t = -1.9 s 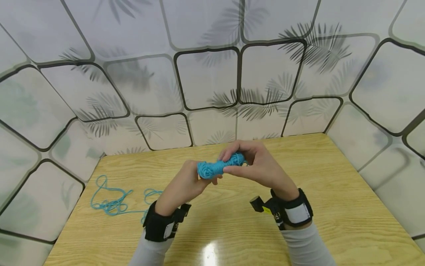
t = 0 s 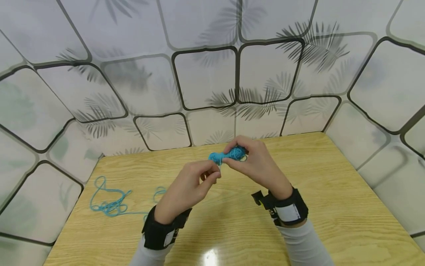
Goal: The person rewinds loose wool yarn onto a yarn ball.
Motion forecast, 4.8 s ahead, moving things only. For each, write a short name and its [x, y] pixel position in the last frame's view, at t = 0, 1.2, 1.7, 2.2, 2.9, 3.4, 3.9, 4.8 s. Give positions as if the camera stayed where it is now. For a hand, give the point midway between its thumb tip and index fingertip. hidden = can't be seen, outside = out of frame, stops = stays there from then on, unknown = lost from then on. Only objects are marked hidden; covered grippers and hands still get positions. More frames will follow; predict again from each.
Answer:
blue yarn ball: [228, 156] [219, 180] [224, 170] [224, 152] [222, 168] [227, 186] [228, 161] [221, 157]
left hand: [220, 177] [220, 176] [215, 174] [227, 183] [229, 176] [214, 173] [219, 183] [233, 186]
right hand: [224, 157] [225, 177] [221, 172] [224, 153] [230, 164] [223, 185] [224, 162] [228, 154]

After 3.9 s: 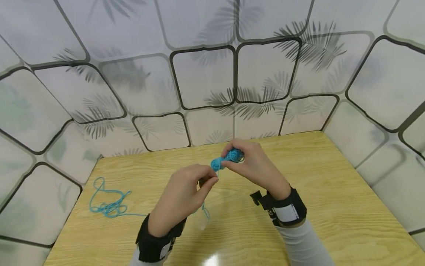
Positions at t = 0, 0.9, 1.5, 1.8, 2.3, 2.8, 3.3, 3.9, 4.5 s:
blue yarn ball: [226, 160] [220, 155] [222, 195] [225, 179] [225, 158] [223, 149] [218, 170] [223, 187] [226, 158]
left hand: [217, 182] [232, 185] [209, 170] [209, 180] [222, 188] [229, 189] [228, 175] [206, 164] [213, 179]
right hand: [222, 161] [226, 153] [220, 192] [221, 180] [222, 160] [226, 149] [225, 169] [223, 185] [224, 160]

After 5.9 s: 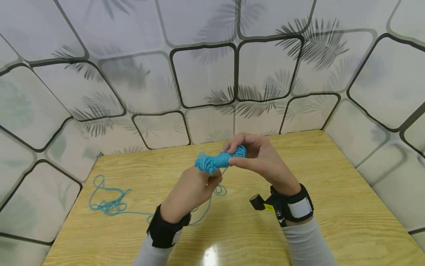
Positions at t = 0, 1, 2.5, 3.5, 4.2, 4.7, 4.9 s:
blue yarn ball: [220, 160] [230, 174] [216, 169] [225, 160] [230, 146] [225, 150] [221, 164]
left hand: [218, 180] [211, 169] [223, 172] [215, 170] [224, 178] [227, 181] [229, 178]
right hand: [230, 158] [225, 172] [221, 164] [222, 164] [228, 146] [229, 151] [227, 164]

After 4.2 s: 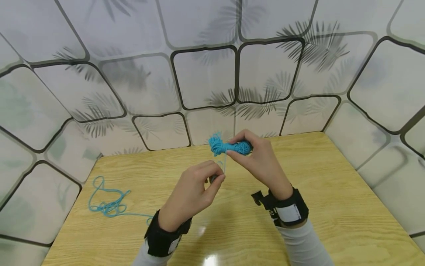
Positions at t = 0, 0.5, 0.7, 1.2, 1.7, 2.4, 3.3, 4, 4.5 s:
blue yarn ball: [230, 148] [226, 152] [222, 166] [224, 192] [227, 184] [235, 151] [220, 178] [226, 190] [230, 172]
left hand: [224, 180] [227, 183] [230, 180] [220, 176] [216, 173] [229, 192] [226, 179] [213, 173] [216, 181]
right hand: [229, 148] [230, 153] [228, 166] [226, 190] [226, 186] [233, 151] [224, 177] [225, 192] [229, 174]

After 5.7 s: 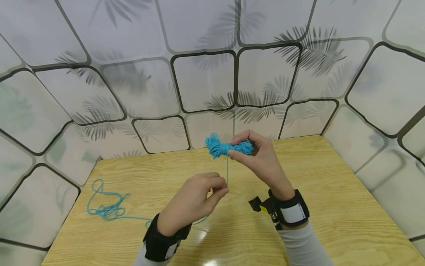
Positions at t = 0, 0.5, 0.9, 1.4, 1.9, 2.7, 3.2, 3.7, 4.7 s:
blue yarn ball: [229, 148] [212, 182] [220, 195] [226, 179] [228, 167] [225, 153] [222, 165] [223, 198] [229, 157]
left hand: [228, 193] [221, 182] [213, 180] [213, 186] [218, 190] [227, 189] [227, 180] [217, 177] [224, 188]
right hand: [231, 149] [217, 182] [219, 195] [224, 181] [226, 169] [227, 153] [228, 166] [224, 196] [228, 158]

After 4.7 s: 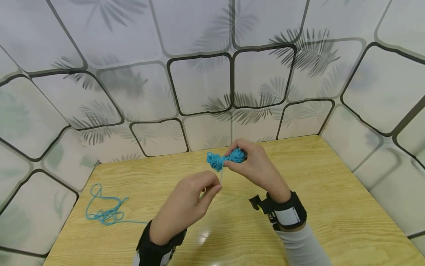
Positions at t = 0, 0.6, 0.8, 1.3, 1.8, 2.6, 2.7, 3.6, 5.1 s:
blue yarn ball: [226, 158] [226, 149] [225, 149] [221, 178] [224, 188] [223, 161] [223, 158] [217, 181] [226, 152]
left hand: [221, 190] [226, 191] [227, 190] [215, 177] [210, 176] [219, 185] [220, 186] [219, 187] [228, 196]
right hand: [225, 159] [229, 149] [230, 150] [225, 177] [224, 188] [220, 163] [220, 159] [222, 180] [225, 152]

